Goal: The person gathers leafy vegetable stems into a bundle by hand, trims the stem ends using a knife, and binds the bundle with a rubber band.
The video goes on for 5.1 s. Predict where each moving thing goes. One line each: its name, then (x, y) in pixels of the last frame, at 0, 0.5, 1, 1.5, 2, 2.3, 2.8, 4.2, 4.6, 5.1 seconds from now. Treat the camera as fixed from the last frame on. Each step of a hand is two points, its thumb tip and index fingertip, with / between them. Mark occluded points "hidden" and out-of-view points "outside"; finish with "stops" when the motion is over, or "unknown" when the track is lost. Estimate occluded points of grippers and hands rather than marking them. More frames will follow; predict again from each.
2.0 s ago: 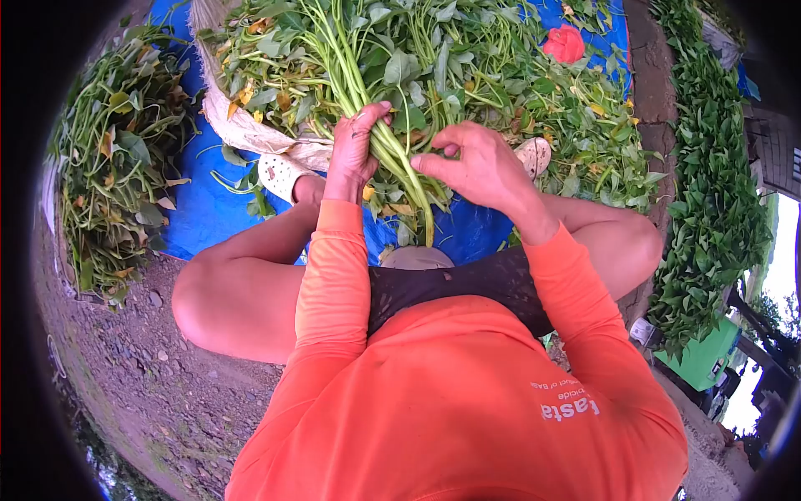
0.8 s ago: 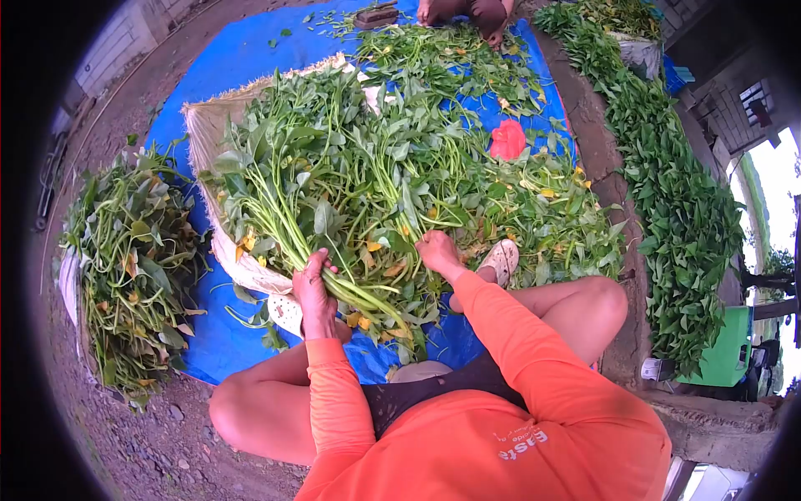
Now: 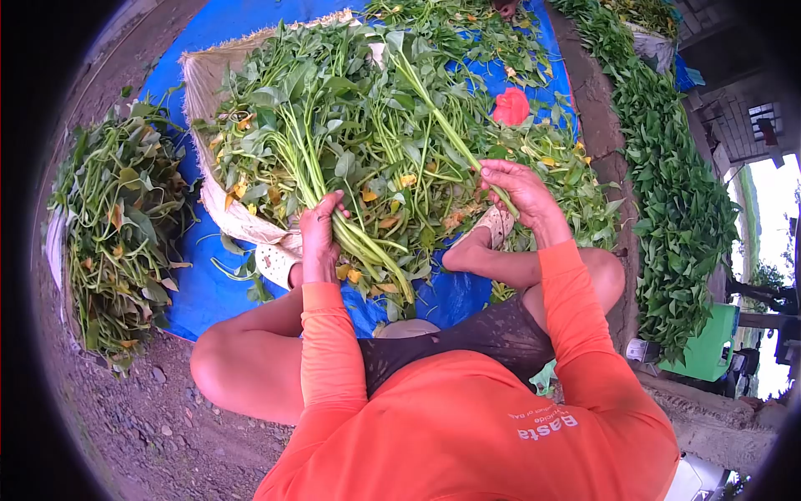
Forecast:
bundle of leafy green stems: (313, 185) (327, 186) (354, 207) (344, 196) (332, 174) (337, 162) (360, 102) (335, 77) (329, 69) (321, 72)
green plastic bag: hidden hidden hidden hidden (555, 359) (555, 359) (543, 350) (546, 349) (557, 354) (565, 344)
left hand: (339, 192)/(339, 196) (354, 196)/(353, 201) (370, 212)/(356, 220) (368, 206)/(365, 208) (351, 173)/(345, 178) (353, 162)/(345, 172) (369, 105)/(361, 112) (337, 70)/(325, 83) (331, 63)/(325, 74) (318, 66)/(314, 77)
right hand: (485, 169)/(477, 167) (456, 171)/(452, 164) (396, 252)/(395, 259) (424, 289)/(435, 289) (666, 294)/(662, 286) (575, 360)/(571, 360) (545, 339)/(544, 348) (536, 357)/(533, 360) (534, 356)/(540, 352) (534, 356)/(544, 345)

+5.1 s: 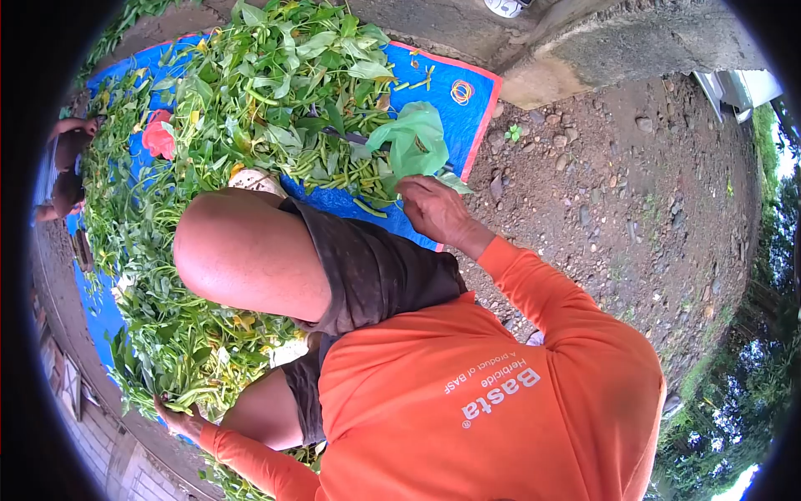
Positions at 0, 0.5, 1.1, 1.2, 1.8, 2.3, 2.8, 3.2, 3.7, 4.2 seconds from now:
bundle of leafy green stems: (155, 391) (155, 399) (162, 410) (163, 411) (160, 402) (162, 410) (160, 445) (180, 463) (200, 479) (196, 451)
green plastic bag: (414, 142) (402, 140) (425, 130) (428, 133) (442, 145) (434, 147) (348, 178) (67, 268) (76, 322) (76, 322)
single leafy green stem: hidden hidden hidden hidden hidden hidden hidden hidden (186, 277) (138, 316)
left hand: (153, 395)/(159, 395) (153, 400)/(162, 401) (161, 410)/(168, 409) (162, 411)/(169, 410) (157, 406)/(166, 406) (160, 413)/(166, 412) (159, 439)/(167, 440) (172, 456)/(179, 456) (196, 473)/(204, 472) (196, 440)/(203, 442)
right hand: (409, 204)/(395, 186) (413, 146)/(408, 146) (422, 141)/(432, 137) (426, 137)/(435, 133) (476, 109)/(480, 102) (449, 159)/(461, 145) (335, 128)/(341, 126) (63, 235)/(62, 212) (215, 287)/(219, 277) (163, 318)/(161, 306)

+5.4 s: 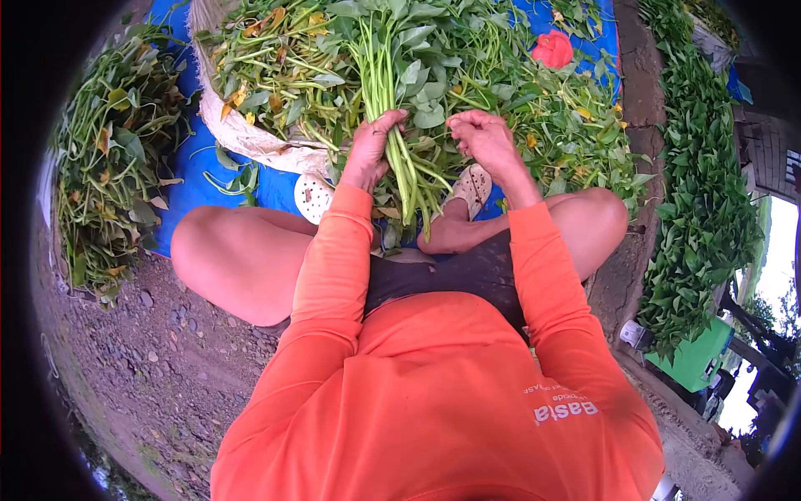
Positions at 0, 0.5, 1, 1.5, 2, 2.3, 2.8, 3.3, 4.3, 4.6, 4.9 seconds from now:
bundle of leafy green stems: (380, 100) (394, 85) (335, 84) (292, 95) (324, 79) (356, 91) (369, 108) (375, 118) (388, 83) (398, 100) (365, 105)
single leafy green stem: hidden hidden hidden (415, 67) (500, 52) (486, 91) (462, 68) hidden hidden hidden hidden
left hand: (402, 112)/(399, 116) (410, 93)/(413, 96) (355, 86)/(352, 88) (317, 99)/(312, 100) (353, 88)/(346, 92) (381, 107)/(373, 108) (391, 126)/(385, 131) (402, 136)/(394, 142) (410, 120)/(398, 123) (422, 136)/(416, 132) (394, 117)/(393, 122)
right hand: (451, 124)/(445, 125) (433, 159)/(429, 142) (478, 168)/(477, 164) (423, 117)/(431, 113) (518, 89)/(510, 93) (504, 122)/(500, 114) (480, 123)/(482, 113) (400, 176)/(396, 179) (424, 47)/(429, 46) (438, 53)/(437, 58) (478, 71)/(479, 67)

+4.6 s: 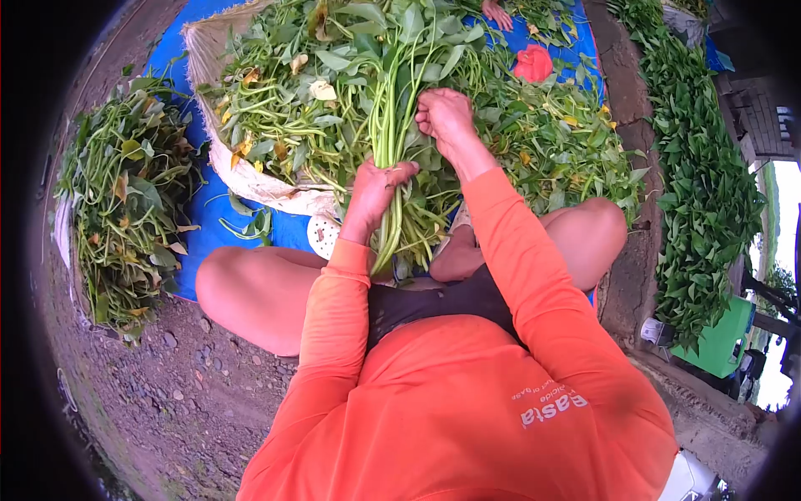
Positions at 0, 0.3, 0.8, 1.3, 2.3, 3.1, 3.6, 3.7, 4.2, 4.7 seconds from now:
bundle of leafy green stems: (388, 138) (360, 146) (338, 140) (287, 141) (324, 126) (353, 135) (361, 127) (364, 128) (366, 128) (344, 136)
green stem with yellow leaves: hidden hidden hidden (414, 113) (475, 63) (408, 90) (386, 144) hidden hidden hidden
left hand: (414, 168)/(409, 165) (387, 154)/(388, 159) (365, 142)/(367, 144) (312, 132)/(314, 134) (362, 137)/(358, 142) (388, 143)/(384, 148) (392, 133)/(387, 144) (396, 137)/(390, 145) (396, 136)/(393, 145) (368, 133)/(368, 143)
right hand: (418, 89)/(418, 94) (455, 101)/(456, 97) (410, 244)/(413, 238) (425, 152)/(424, 151) (497, 132)/(498, 125) (464, 125)/(468, 125) (410, 181)/(410, 190) (408, 187)/(409, 194) (404, 157)/(402, 154) (465, 163)/(461, 165)

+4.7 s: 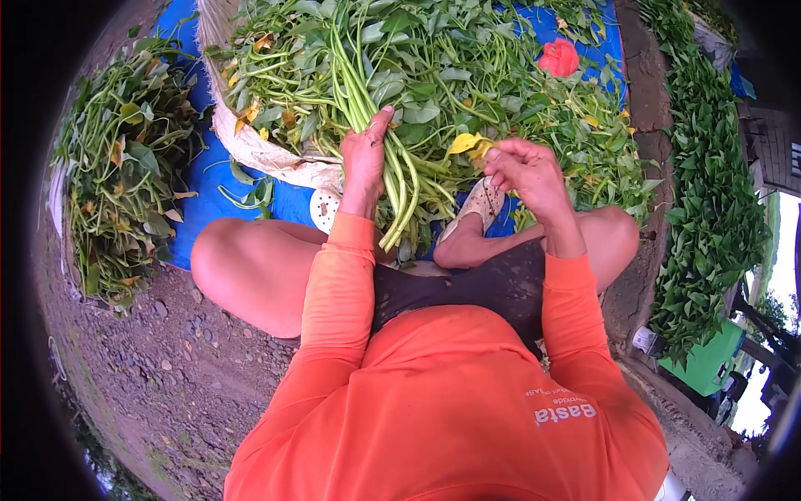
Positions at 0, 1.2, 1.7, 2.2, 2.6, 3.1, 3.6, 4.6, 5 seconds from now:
bundle of leafy green stems: (362, 110) (314, 106) (344, 97) (380, 97) (378, 94) (383, 104) (348, 92) (350, 95) (375, 114)
single leafy green stem: hidden (433, 64) (487, 61) (401, 109) hidden hidden hidden hidden hidden
single leafy green stem: hidden hidden hidden hidden hidden hidden hidden (507, 47) (417, 88)
left hand: (388, 109)/(386, 120) (344, 102)/(341, 107) (378, 109)/(366, 114) (408, 117)/(403, 122) (411, 122)/(407, 116) (412, 121)/(416, 118) (377, 103)/(372, 105) (381, 110)/(375, 114) (404, 125)/(403, 130)
right hand: (491, 154)/(485, 155) (450, 86)/(454, 86) (491, 81)/(490, 78) (419, 146)/(420, 142) (413, 93)/(412, 88) (427, 102)/(419, 102) (525, 47)/(534, 35) (508, 80)/(506, 74) (445, 125)/(443, 121)

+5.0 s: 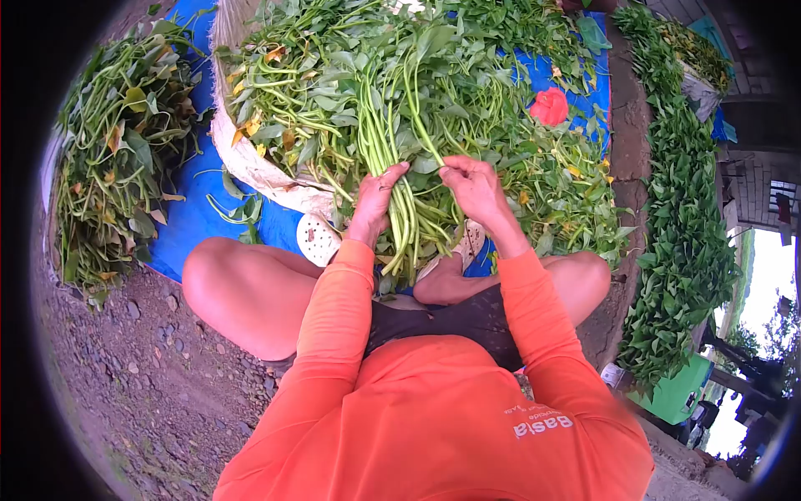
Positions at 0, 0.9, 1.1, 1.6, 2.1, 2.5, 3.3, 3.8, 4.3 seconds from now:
bundle of leafy green stems: (379, 150) (376, 145) (373, 146) (356, 135) (362, 139) (301, 131) (325, 119) (365, 132) (353, 137)
single leafy green stem: hidden hidden hidden hidden hidden hidden (470, 99) (450, 120) hidden
left hand: (405, 166)/(403, 170) (398, 151)/(399, 153) (396, 154)/(398, 156) (384, 145)/(385, 147) (385, 149)/(385, 148) (327, 135)/(330, 135) (358, 135)/(350, 137) (398, 154)/(389, 155) (384, 157)/(374, 152)
right hand: (444, 170)/(442, 166) (444, 238)/(444, 221) (447, 243)/(447, 228) (452, 279)/(451, 279) (431, 224)/(430, 212) (474, 201)/(474, 193) (480, 123)/(480, 121) (469, 174)/(468, 165) (423, 180)/(420, 178)

